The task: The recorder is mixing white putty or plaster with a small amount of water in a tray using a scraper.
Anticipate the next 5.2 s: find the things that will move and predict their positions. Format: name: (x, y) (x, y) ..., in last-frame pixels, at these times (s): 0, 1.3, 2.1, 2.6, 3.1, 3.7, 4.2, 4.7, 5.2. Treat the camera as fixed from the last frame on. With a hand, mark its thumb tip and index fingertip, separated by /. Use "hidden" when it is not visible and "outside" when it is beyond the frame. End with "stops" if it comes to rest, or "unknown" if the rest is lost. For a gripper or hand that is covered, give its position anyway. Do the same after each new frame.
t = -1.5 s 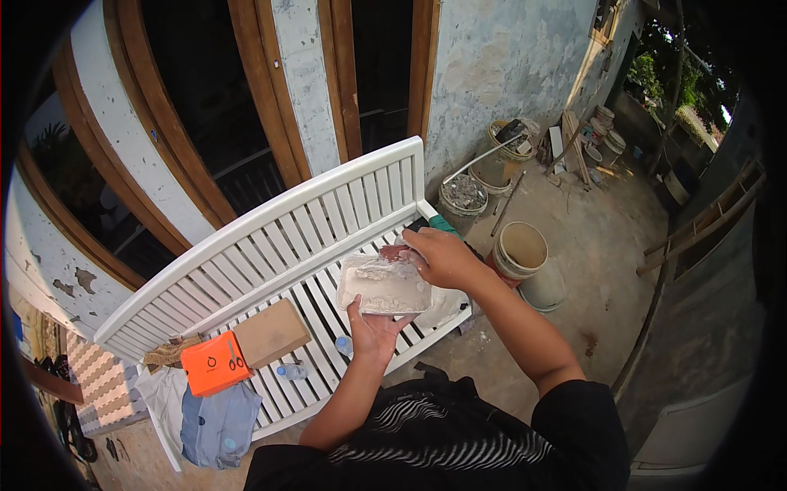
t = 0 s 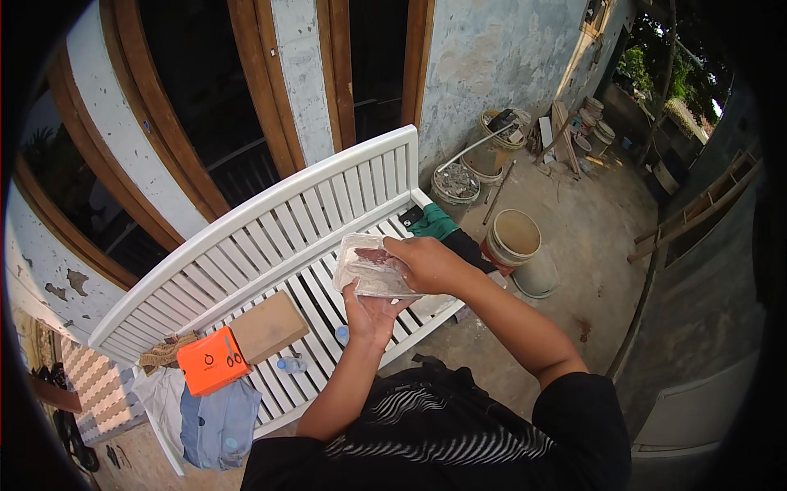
plastic tray of white putty: (375, 269) (373, 268) (376, 268) (403, 264) (433, 261) (452, 255) (455, 257) (463, 255) (462, 261)
red scraper: (379, 259) (377, 255) (384, 254) (402, 260) (442, 253) (476, 236) (468, 267) (484, 251) (467, 265)
left hand: (358, 276)/(378, 257) (340, 280)/(367, 260) (339, 283)/(366, 262) (365, 271)/(398, 256) (394, 265)/(424, 253) (424, 269)/(437, 255) (427, 269)/(443, 255) (432, 270)/(449, 253) (436, 275)/(448, 260)
right hand: (400, 266)/(390, 249) (395, 268)/(390, 250) (405, 267)/(399, 249) (423, 269)/(413, 253) (461, 262)/(453, 248) (491, 246)/(488, 230) (485, 272)/(479, 257) (500, 256)/(494, 240) (483, 275)/(475, 256)

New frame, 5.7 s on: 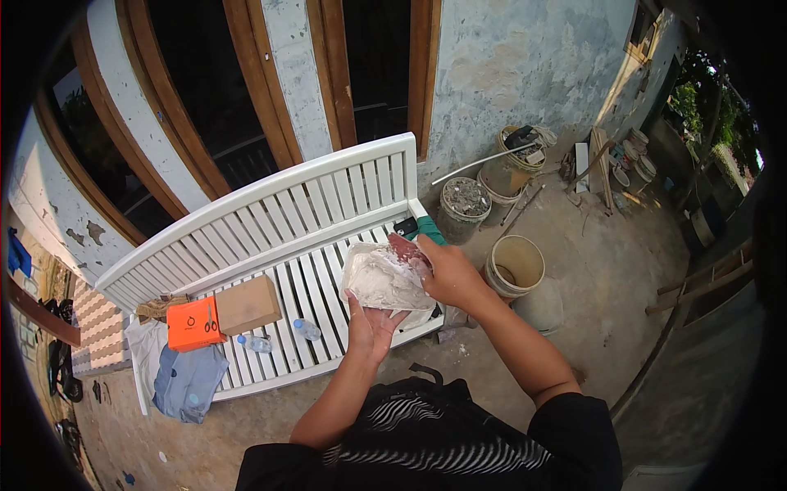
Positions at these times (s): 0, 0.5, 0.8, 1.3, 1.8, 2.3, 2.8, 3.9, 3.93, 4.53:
plastic tray of white putty: (385, 277) (387, 271) (389, 278) (393, 284) (396, 284) (399, 279) (394, 282) (385, 294) (384, 294) (349, 326)
red scraper: (405, 253) (394, 269) (395, 294) (404, 258) (409, 258) (421, 244) (411, 252) (421, 275) (420, 277) (387, 313)
left hand: (346, 288)/(375, 274) (349, 284)/(376, 269) (351, 290)/(377, 276) (362, 297)/(375, 274) (370, 300)/(377, 267) (373, 296)/(380, 265) (361, 291)/(373, 264) (355, 298)/(364, 274) (354, 298)/(363, 276) (318, 321)/(336, 314)
right hand: (419, 265)/(421, 252) (411, 291)/(399, 271) (419, 302)/(404, 284) (424, 266)/(416, 247) (424, 266)/(417, 246) (429, 253)/(435, 238) (429, 261)/(428, 237) (428, 281)/(432, 256) (425, 284)/(429, 260) (386, 318)/(392, 304)

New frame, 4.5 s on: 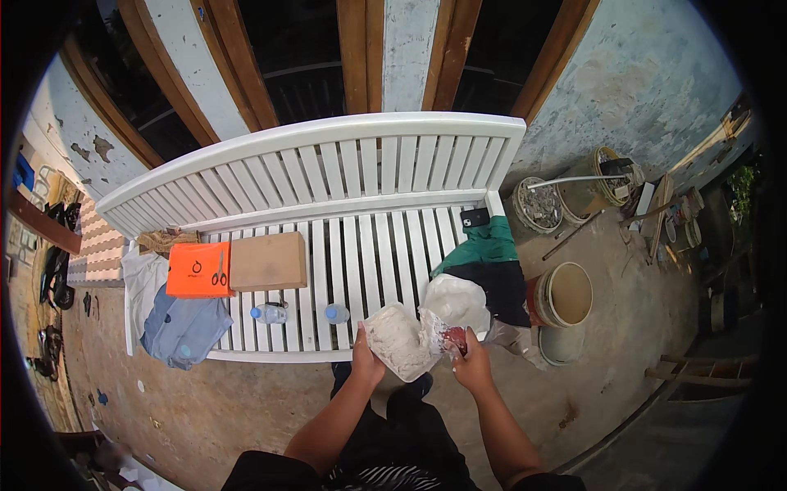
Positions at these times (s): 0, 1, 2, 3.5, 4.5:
plastic tray of white putty: (398, 341) (380, 321) stops
red scraper: (448, 338) (393, 317) (384, 334) stops
clear plastic water bottle: (337, 314) (331, 330) (354, 330) (364, 327) (361, 324)
blue bottle cap: (331, 313) (323, 337) (367, 313) (401, 311) (402, 316)
left hand: (359, 323)/(381, 316) (349, 330)/(335, 328) (356, 340)/(349, 322) (349, 337)/(353, 321) (345, 333)/(349, 316)
right hand: (448, 347)/(458, 331) (398, 319)/(400, 311) (393, 330)/(400, 326) (400, 324)/(403, 313) (399, 326)/(404, 318)

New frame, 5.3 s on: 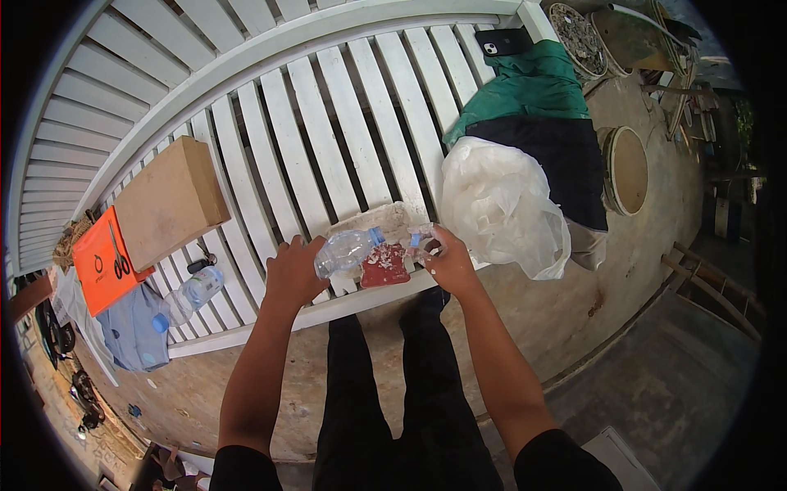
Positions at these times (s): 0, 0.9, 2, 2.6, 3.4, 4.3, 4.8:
clear plastic water bottle: (346, 252) (356, 246) (360, 243) (362, 242) (355, 269) (260, 243) (263, 244)
blue bottle cap: (416, 241) (422, 242) (424, 243) (427, 242) (390, 264) (230, 263) (232, 266)
left hand: (321, 283)/(321, 248) (330, 276)/(329, 239) (331, 274)/(330, 237) (331, 273)/(331, 235) (333, 294)/(338, 253) (292, 241)/(255, 225) (324, 261)/(328, 265)
right hand: (413, 252)/(413, 233) (417, 255)/(416, 233) (414, 256)/(417, 236) (416, 254)/(421, 234) (390, 260)/(410, 262) (397, 272)/(407, 278) (400, 283)/(413, 268)

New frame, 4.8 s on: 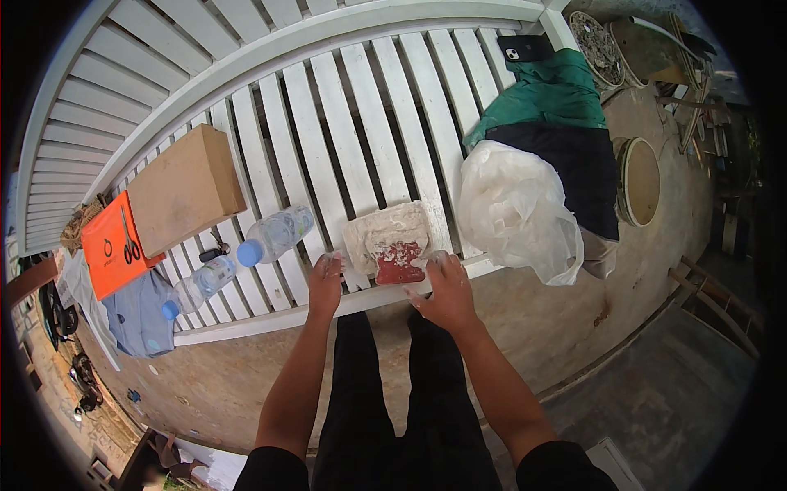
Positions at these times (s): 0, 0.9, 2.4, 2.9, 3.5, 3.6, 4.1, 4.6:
plastic tray of white putty: (387, 237) (407, 267) hidden outside (638, 465) (637, 467) (670, 440) (701, 417)
red scraper: (400, 263) (433, 308) hidden hidden hidden hidden hidden hidden
left hand: (338, 256)/(342, 260) (369, 309)/(361, 244) unknown
right hand: (414, 282)/(428, 267) (458, 309)/(451, 292) unknown

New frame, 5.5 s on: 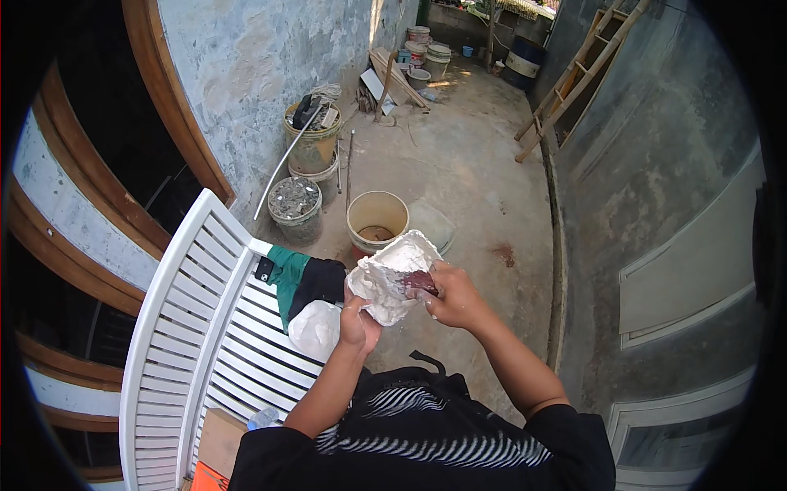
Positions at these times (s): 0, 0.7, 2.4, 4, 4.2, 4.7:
plastic tray of white putty: (395, 277) (424, 255) (501, 209) (485, 211) (485, 211) (484, 194)
red scraper: (408, 282) (462, 236) (509, 216) (501, 214) (504, 209) (503, 178)
left hand: (370, 301)/(370, 269) (398, 263)/(405, 248) (490, 218)/(486, 204) (474, 229)/(461, 206) (472, 227)/(460, 207) (473, 206)/(465, 191)
right hand: (424, 295)/(415, 283) (464, 250)/(462, 241) (523, 214)/(514, 207) (518, 212)/(515, 208) (520, 211)/(516, 208) (518, 185)/(509, 176)

